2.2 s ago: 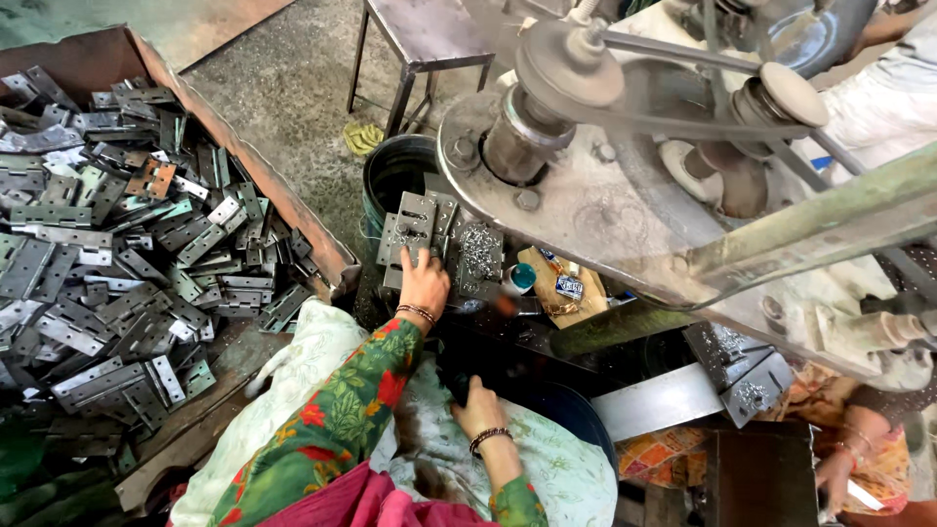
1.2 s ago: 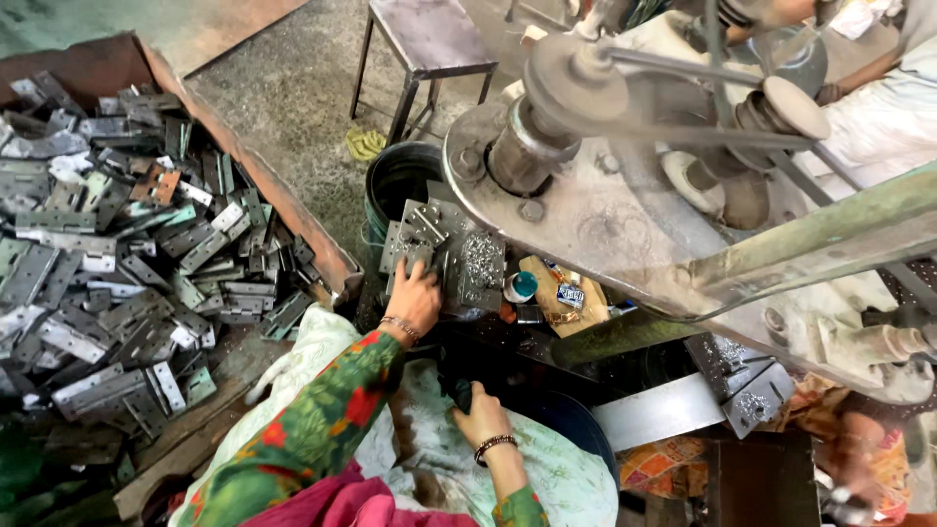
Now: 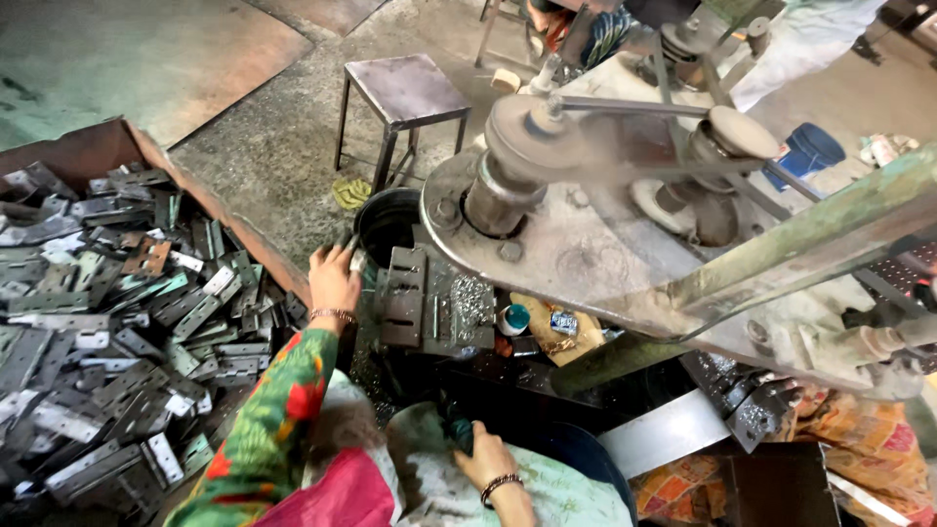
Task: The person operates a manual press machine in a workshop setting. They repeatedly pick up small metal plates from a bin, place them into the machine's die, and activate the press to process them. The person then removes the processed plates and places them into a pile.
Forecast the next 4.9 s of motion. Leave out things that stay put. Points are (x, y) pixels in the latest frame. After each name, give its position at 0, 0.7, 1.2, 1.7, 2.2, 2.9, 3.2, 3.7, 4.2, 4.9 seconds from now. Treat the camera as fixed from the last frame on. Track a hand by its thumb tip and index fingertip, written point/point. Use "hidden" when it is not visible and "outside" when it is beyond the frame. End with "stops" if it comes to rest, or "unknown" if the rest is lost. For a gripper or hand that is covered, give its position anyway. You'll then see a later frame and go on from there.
black-wrapped press lever handle: (461, 433) (457, 435) (445, 436) (445, 439) (458, 433) (469, 461) (469, 461) (463, 427) (451, 441) (444, 440)
gray steel hinge: (348, 249) (413, 299) (420, 287) (422, 271) (416, 282) (423, 339) (457, 330) (415, 311) (423, 296) (419, 283)
left hand: (358, 268)/(356, 245) (424, 327)/(421, 316) (427, 318)/(424, 308) (430, 298)/(428, 292) (422, 314)/(420, 306) (423, 359)/(426, 345) (420, 334)/(420, 315) (428, 335)/(423, 331) (430, 326)/(427, 324) (426, 310)/(425, 303)
right hand: (456, 453)/(474, 430) (449, 454)/(469, 427) (441, 464)/(461, 431) (444, 465)/(464, 433) (454, 452)/(470, 422) (460, 406)/(478, 377) (469, 345)/(476, 332) (450, 388)/(457, 362) (447, 459)/(465, 423) (446, 462)/(463, 427)

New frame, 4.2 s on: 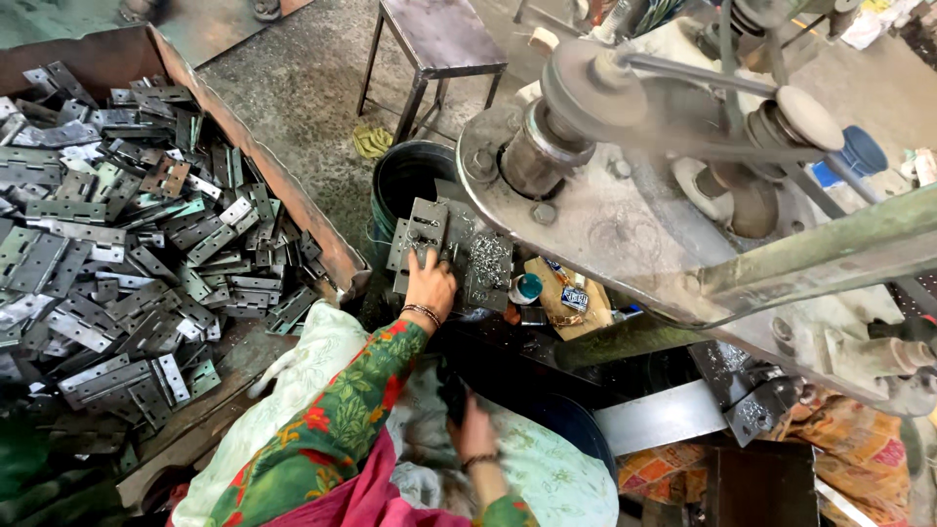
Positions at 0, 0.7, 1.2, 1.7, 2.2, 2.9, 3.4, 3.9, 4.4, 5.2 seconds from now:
black-wrapped press lever handle: (454, 398) (447, 397) (458, 396) (469, 396) (484, 369) stops
gray steel hinge: (444, 255) (440, 241) (441, 227) (452, 232) hidden hidden hidden hidden hidden hidden
gray steel hinge: hidden hidden hidden hidden hidden hidden (233, 351) (233, 349) (237, 349) (226, 315)
left hand: (447, 285)/(444, 283) (444, 269)/(444, 262) (446, 252)/(444, 249) (458, 270)/(455, 267) (252, 347)/(243, 332) (247, 366)/(234, 341) (245, 356)/(225, 345) (251, 368)/(223, 347) (256, 371)/(238, 347) (260, 347)/(250, 319)
right hand: (448, 415)/(469, 384) (446, 418)/(466, 388) (452, 413)/(470, 383) (462, 405)/(479, 376) (488, 391)/(504, 367) stops

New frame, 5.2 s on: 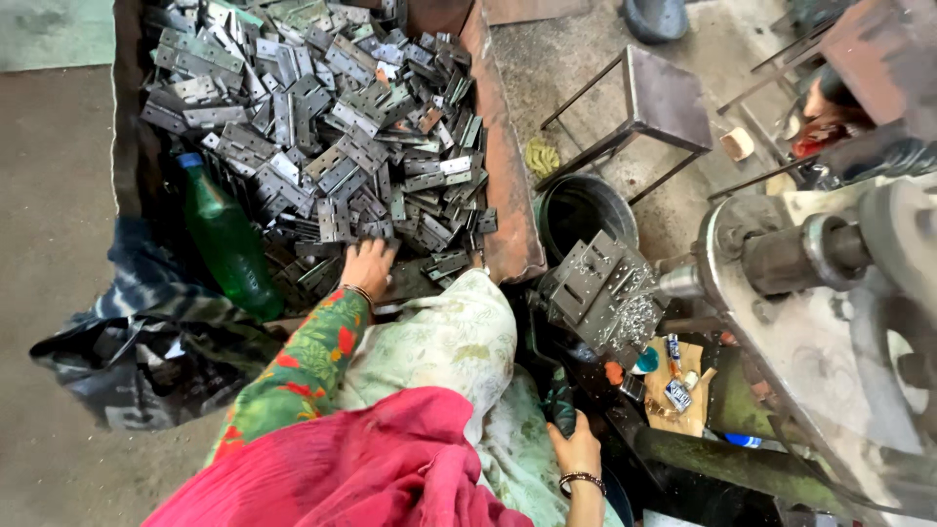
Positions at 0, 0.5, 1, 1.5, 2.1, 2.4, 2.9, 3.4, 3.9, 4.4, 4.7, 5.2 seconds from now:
black-wrapped press lever handle: (561, 404) (542, 404) (545, 420) (545, 416) (527, 425) (516, 409) (510, 416) (515, 419) (528, 422) (519, 414) (532, 423) (538, 429)
gray steel hinge: (376, 234) (401, 203) (572, 292) (574, 304) (571, 292) (569, 283) (573, 279) (589, 273) (590, 269) (593, 269) (581, 278) (564, 328)
left hand: (385, 275)/(391, 248) (394, 241)/(411, 222) (560, 297)/(584, 271) (566, 335)/(568, 315) (567, 313)/(563, 309) (563, 314)/(562, 306) (565, 305)/(563, 299) (579, 294)/(576, 289) (580, 292)/(576, 288) (583, 290)/(579, 286) (566, 310)/(561, 301) (547, 352)/(552, 343)
right hand: (551, 426)/(574, 412) (527, 426)/(554, 409) (523, 426)/(550, 414) (522, 424)/(547, 413) (505, 435)/(533, 420) (496, 427)/(524, 413) (495, 427)/(525, 411) (497, 433)/(527, 420) (508, 434)/(536, 420) (494, 429)/(528, 415) (507, 433)/(531, 421) (518, 437)/(544, 421)

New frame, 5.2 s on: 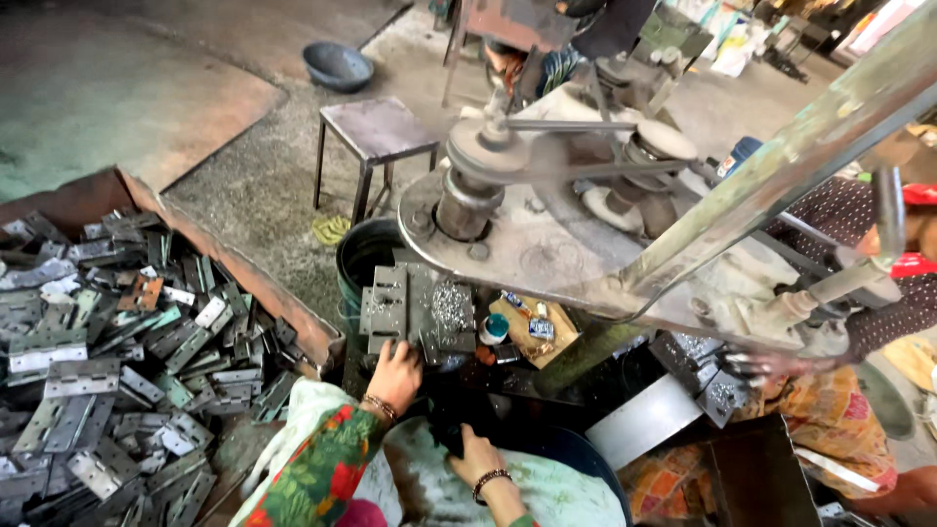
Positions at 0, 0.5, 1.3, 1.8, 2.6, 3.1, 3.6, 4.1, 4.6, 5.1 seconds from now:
black-wrapped press lever handle: (452, 438) (472, 469) (439, 429) (440, 439) (444, 425) (434, 442) (445, 430) (434, 444) (429, 445) (441, 438)
gray steel hinge: (413, 347) (458, 358) (406, 316) (405, 310) (414, 305) (419, 311) (418, 307) (412, 310) (409, 314) (404, 299)
left hand: (414, 376)/(414, 365) (429, 351)/(431, 337) (415, 338)/(412, 337) (414, 334)/(410, 333) (419, 334)/(415, 329) (423, 340)/(418, 339) (424, 337)/(419, 335) (418, 335)/(414, 333) (416, 340)/(411, 338) (409, 325)/(408, 325)
right hand: (449, 457)/(463, 425) (464, 366)/(474, 349) (440, 452)/(451, 412) (441, 455)/(454, 421) (442, 447)/(456, 413) (431, 466)/(446, 432) (442, 448)/(457, 416) (432, 458)/(449, 429) (430, 468)/(447, 434) (439, 458)/(453, 426)

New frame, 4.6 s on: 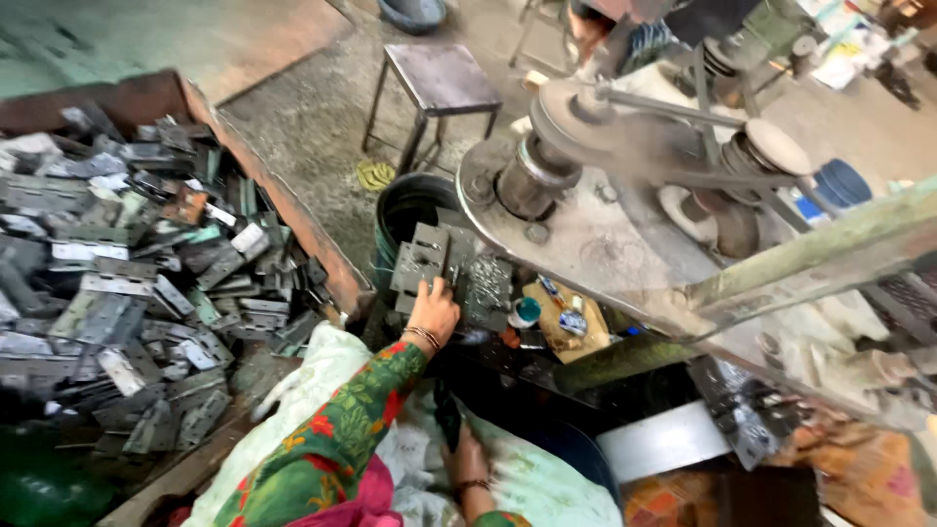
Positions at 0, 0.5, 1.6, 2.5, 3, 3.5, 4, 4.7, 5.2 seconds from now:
black-wrapped press lever handle: (448, 417) (462, 414) (451, 412) (488, 383) (485, 386) (479, 399) hidden hidden hidden
gray steel hinge: (451, 283) (449, 265) (450, 256) hidden hidden hidden hidden hidden hidden
small stack of steel hinges: hidden hidden hidden (242, 359) (232, 365) (344, 334) (462, 394) (453, 404) (458, 352)
left hand: (454, 310)/(448, 307) (449, 294)/(447, 293) (454, 289)/(452, 282) (261, 390)/(256, 375) (252, 397)/(246, 367) (346, 356)/(335, 323) (444, 402)/(456, 359) (441, 399)/(447, 361) (439, 353)/(439, 322)
right hand: (444, 439)/(466, 409) (456, 431)/(474, 402) (446, 434)/(468, 406) (486, 407)/(501, 383) (482, 408)/(497, 382) (470, 409)/(482, 373) (465, 439)/(482, 405) (473, 420)/(472, 408) (481, 368)/(474, 360)

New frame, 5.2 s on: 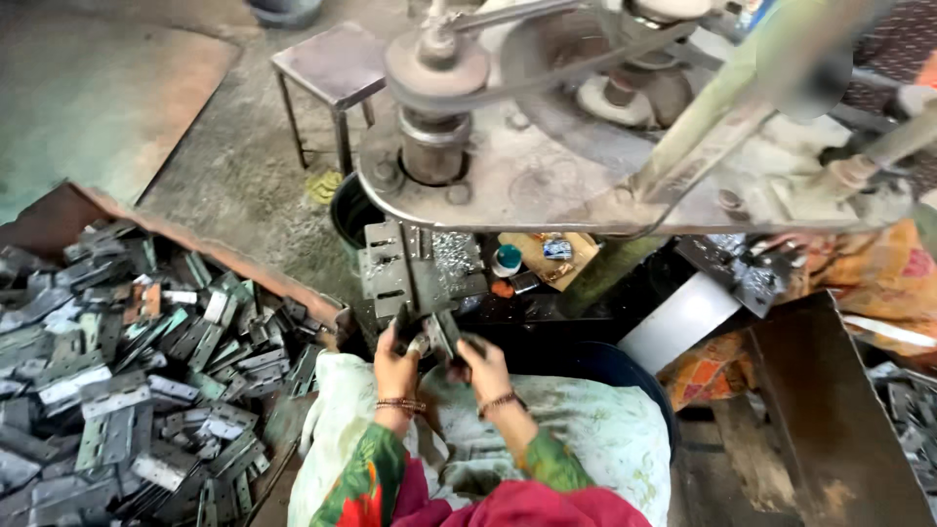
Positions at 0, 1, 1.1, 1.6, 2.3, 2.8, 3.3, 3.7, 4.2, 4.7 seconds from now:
small stack of steel hinges: (435, 337) (405, 303) (406, 300) (405, 278) (406, 271) (412, 268) (398, 276) (395, 275) (392, 256) (403, 251)
left hand: (416, 346)/(404, 318) (411, 311)/(406, 305) (409, 313)/(407, 306) (414, 296)/(413, 293) (420, 296)/(417, 293) (427, 296)/(422, 293) (404, 297)/(404, 290) (400, 296)/(399, 289) (408, 288)/(405, 277) (412, 278)/(410, 268)
right hand: (461, 343)/(454, 337) (467, 412)/(476, 374) (467, 407)/(477, 370) (461, 392)/(481, 372) (470, 411)/(483, 383) (473, 412)/(484, 385) (468, 414)/(477, 382) (465, 422)/(474, 393) (473, 418)/(484, 394) (482, 410)/(490, 379)

